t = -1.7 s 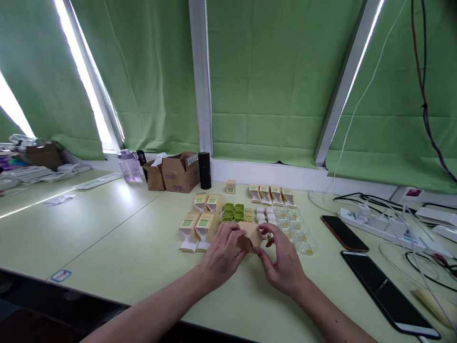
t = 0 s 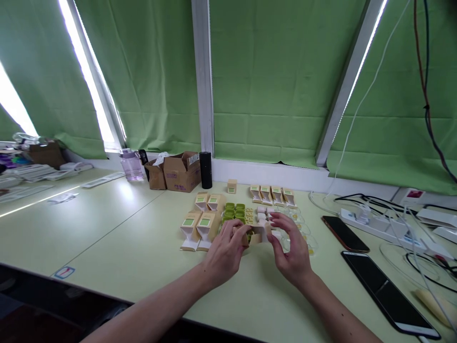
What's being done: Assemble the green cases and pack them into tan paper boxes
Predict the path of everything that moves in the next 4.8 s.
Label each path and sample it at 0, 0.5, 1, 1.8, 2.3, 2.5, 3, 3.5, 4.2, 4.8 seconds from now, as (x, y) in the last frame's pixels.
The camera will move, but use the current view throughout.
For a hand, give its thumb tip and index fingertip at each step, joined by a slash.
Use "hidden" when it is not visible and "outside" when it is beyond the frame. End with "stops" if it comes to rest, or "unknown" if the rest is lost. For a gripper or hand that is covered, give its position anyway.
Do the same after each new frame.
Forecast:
tan paper box: (255, 233) (254, 233) (251, 233) (251, 235) (249, 232) (248, 232) (250, 230) (239, 223) (234, 218) (234, 216)
green case cap with gold ring: (249, 235) (249, 234) (247, 234) (256, 239) (255, 232) (258, 232) (252, 262) (269, 250) (266, 242) (260, 244)
clear plastic case base: hidden hidden hidden hidden hidden hidden (249, 271) (262, 242) (258, 254) (259, 256)
left hand: (240, 245)/(251, 229) (239, 246)/(248, 220) (237, 244)/(246, 219) (244, 247)/(253, 225) (240, 241)/(249, 220) (240, 241)/(248, 219) (245, 244)/(256, 227) (230, 230)/(241, 211) (232, 224)/(227, 202) (230, 218)/(227, 205)
right hand: (272, 235)/(272, 222) (278, 238)/(262, 227) (269, 241)/(260, 233) (259, 239)/(257, 239) (263, 232)/(262, 237) (268, 230)/(267, 233) (253, 247)/(259, 253) (267, 237)/(269, 244) (270, 233)/(265, 237) (263, 236)/(257, 239)

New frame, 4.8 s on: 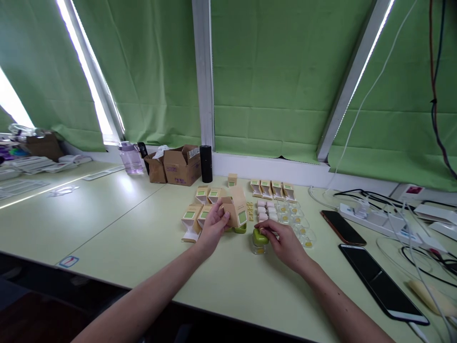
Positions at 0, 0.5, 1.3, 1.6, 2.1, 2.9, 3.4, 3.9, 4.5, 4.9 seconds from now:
tan paper box: (234, 210) (235, 208) (257, 197) (256, 198) (255, 202) (255, 202) (259, 200) (259, 202) (261, 203) (261, 205)
left hand: (230, 212)/(227, 198) (230, 211)/(231, 201) (249, 199)/(252, 189) (254, 212)/(251, 189) (255, 214)/(252, 193) (252, 222)/(252, 195) (254, 212)/(252, 200) (251, 208)/(251, 201) (254, 210)/(253, 202) (249, 207)/(251, 205)
right hand: (262, 229)/(257, 232) (264, 225)/(259, 223) (262, 199)/(258, 200) (262, 200)/(258, 200) (260, 205)/(258, 202) (260, 206)/(258, 205) (265, 203)/(262, 206) (266, 203)/(263, 207) (266, 202)/(260, 206) (264, 203)/(261, 203)

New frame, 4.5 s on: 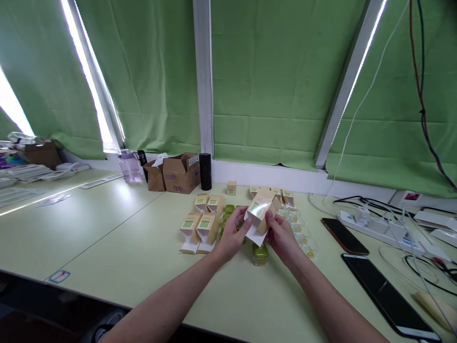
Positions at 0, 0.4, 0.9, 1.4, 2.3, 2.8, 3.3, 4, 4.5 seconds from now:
tan paper box: (261, 212) (261, 213) (261, 215) (257, 214) (241, 186) (242, 191) (243, 192) stops
left hand: (254, 219)/(253, 211) (249, 216)/(251, 214) (254, 217)/(252, 217) (240, 214)/(247, 212) (240, 185)/(238, 191) (243, 187)/(239, 186) unknown
right hand: (266, 211)/(260, 215) (264, 212)/(261, 211) (264, 214)/(263, 212) (263, 219)/(270, 204) (269, 229)/(268, 220) (270, 229)/(268, 220) (266, 232)/(264, 222) (271, 229)/(268, 222) (276, 227)/(273, 222)

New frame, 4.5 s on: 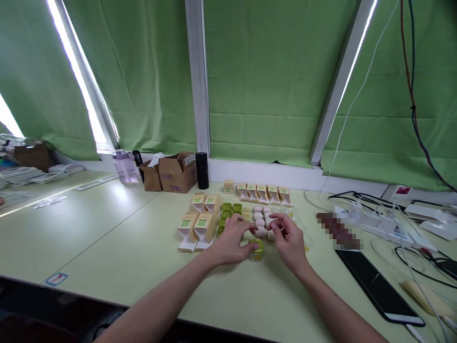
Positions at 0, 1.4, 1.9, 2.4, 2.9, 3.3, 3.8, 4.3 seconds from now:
green case cap with gold ring: (256, 246) (256, 223) (254, 225) (251, 227) (251, 229) (246, 220) (228, 209) (230, 209)
clear plastic case base: (256, 256) (259, 229) (259, 228) (257, 228) (257, 231) (258, 232) (265, 222) (307, 253)
white cylindrical insert: hidden hidden hidden hidden hidden (252, 222) (236, 209) (237, 210)
left hand: (257, 247)/(259, 233) (245, 217)/(251, 222) (249, 219)/(249, 220) (250, 222)/(246, 223) (248, 225)/(245, 228) (242, 216)/(238, 219) (228, 205)/(223, 211) (229, 205)/(224, 211)
right hand: (272, 224)/(269, 218) (267, 225)/(262, 222) (265, 228)/(264, 218) (258, 234)/(265, 216) (253, 237)/(259, 218) (255, 237)/(262, 216) (272, 228)/(272, 229) (315, 258)/(314, 261)

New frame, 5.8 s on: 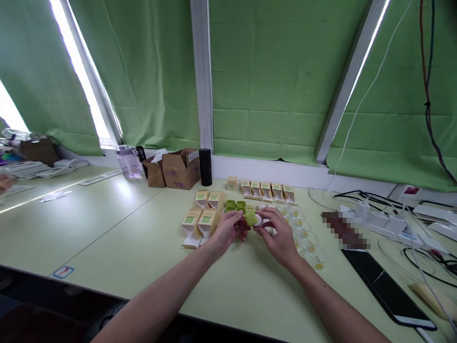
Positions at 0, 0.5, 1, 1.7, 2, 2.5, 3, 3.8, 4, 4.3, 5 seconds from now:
green case cap with gold ring: (251, 219) (261, 213) (251, 219) (250, 222) (250, 222) (250, 221) (252, 218) (253, 219) (247, 211) (244, 208) (242, 207)
white cylindrical insert: (257, 220) (266, 218) (258, 222) (257, 224) (256, 223) (256, 222) (260, 219) (267, 214) (276, 211) (273, 211) (269, 216)
left hand: (247, 211)/(243, 221) (243, 207)/(239, 212) (254, 221)/(254, 212) (254, 226)/(258, 216) (252, 224)/(258, 220) (251, 223)/(256, 216) (259, 226)/(257, 213) (255, 221)/(252, 210) (249, 216)/(245, 203) (245, 213)/(241, 200) (244, 213)/(239, 200)
right hand: (257, 225)/(256, 215) (266, 215)/(264, 216) (256, 226)/(256, 216) (257, 228)/(253, 216) (258, 227)/(253, 217) (257, 226)/(253, 215) (259, 221)/(257, 214) (270, 213)/(266, 209) (281, 208)/(272, 208) (279, 208)/(269, 207) (265, 220)/(270, 204)

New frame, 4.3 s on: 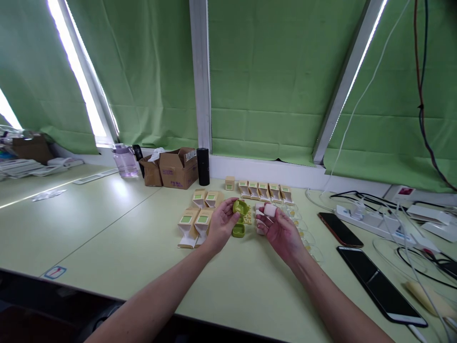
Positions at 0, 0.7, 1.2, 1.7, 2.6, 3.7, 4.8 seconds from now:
green case cap with gold ring: (241, 208) (239, 206) (240, 206) (240, 207) (241, 208) (252, 218) (254, 221)
white cylindrical insert: (270, 211) (266, 216) (275, 238) (274, 240) (273, 238) (263, 230) (263, 230)
left hand: (242, 213)/(238, 200) (241, 212)/(236, 200) (242, 213)/(237, 199) (242, 213)/(237, 200) (244, 217)/(238, 202) (255, 228)/(249, 217) (247, 223)/(248, 214)
right hand: (276, 208)/(266, 206) (262, 219)/(267, 204) (282, 242)/(271, 234) (285, 248)/(274, 244) (286, 239)/(272, 231) (253, 225)/(257, 212) (253, 229)/(255, 214)

